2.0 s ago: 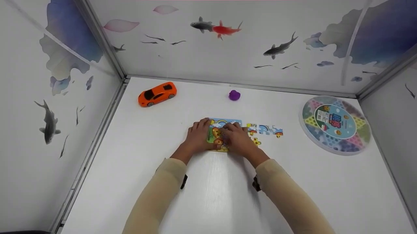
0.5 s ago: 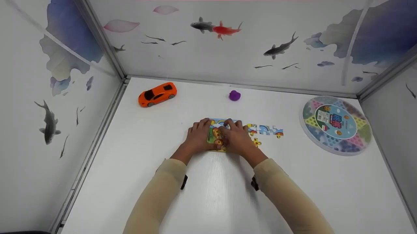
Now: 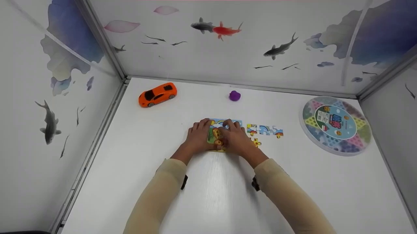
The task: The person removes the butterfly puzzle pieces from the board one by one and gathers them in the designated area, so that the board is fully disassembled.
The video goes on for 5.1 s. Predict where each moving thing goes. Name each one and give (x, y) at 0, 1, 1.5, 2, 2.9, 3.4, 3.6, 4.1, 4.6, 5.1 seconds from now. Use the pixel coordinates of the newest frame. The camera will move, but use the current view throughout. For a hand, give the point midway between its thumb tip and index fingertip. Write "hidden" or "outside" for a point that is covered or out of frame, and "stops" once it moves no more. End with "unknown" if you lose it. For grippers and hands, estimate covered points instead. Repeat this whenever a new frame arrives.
purple butterfly face puzzle piece: (223, 135) (230, 136) (255, 138) (266, 140) (265, 142) (265, 141) (264, 141) (266, 142) stops
right hand: (222, 137) (233, 137) (253, 140) (267, 146) (266, 149) (266, 148) (266, 149) (249, 142) (235, 136) (236, 136)

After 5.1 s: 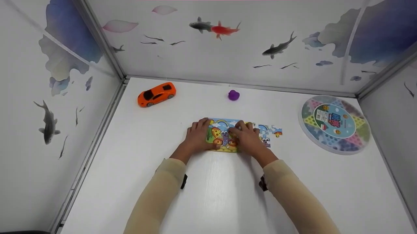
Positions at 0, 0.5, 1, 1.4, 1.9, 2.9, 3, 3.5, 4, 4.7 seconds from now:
yellow wing edge puzzle piece: (233, 135) (233, 134) (232, 135) (235, 135) (255, 136) (278, 143) stops
right hand: (235, 135) (235, 136) (233, 137) (236, 136) (256, 137) (278, 145) (278, 146) (277, 145) (249, 141) (218, 143)

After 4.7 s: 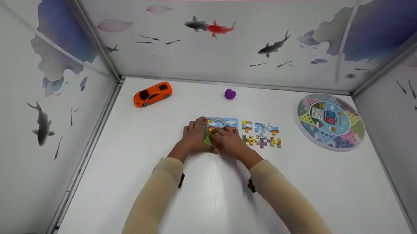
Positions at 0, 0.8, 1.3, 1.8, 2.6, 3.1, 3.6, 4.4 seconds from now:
green corner puzzle piece: (208, 143) (207, 141) (206, 141) (206, 140) (220, 142) (241, 149) (247, 154) (246, 155)
right hand: (215, 142) (210, 144) (210, 143) (209, 144) (222, 141) (242, 153) (250, 159) (242, 153)

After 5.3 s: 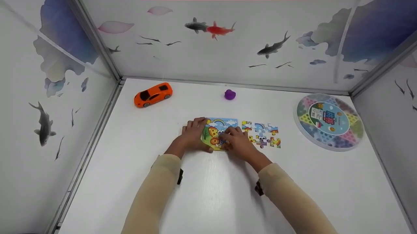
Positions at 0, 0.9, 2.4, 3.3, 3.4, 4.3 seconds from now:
orange butterfly tail puzzle piece: (222, 146) (220, 143) (243, 144) (259, 155) (259, 155) hidden
right hand: (222, 142) (222, 141) (246, 146) (264, 159) (263, 159) (248, 148)

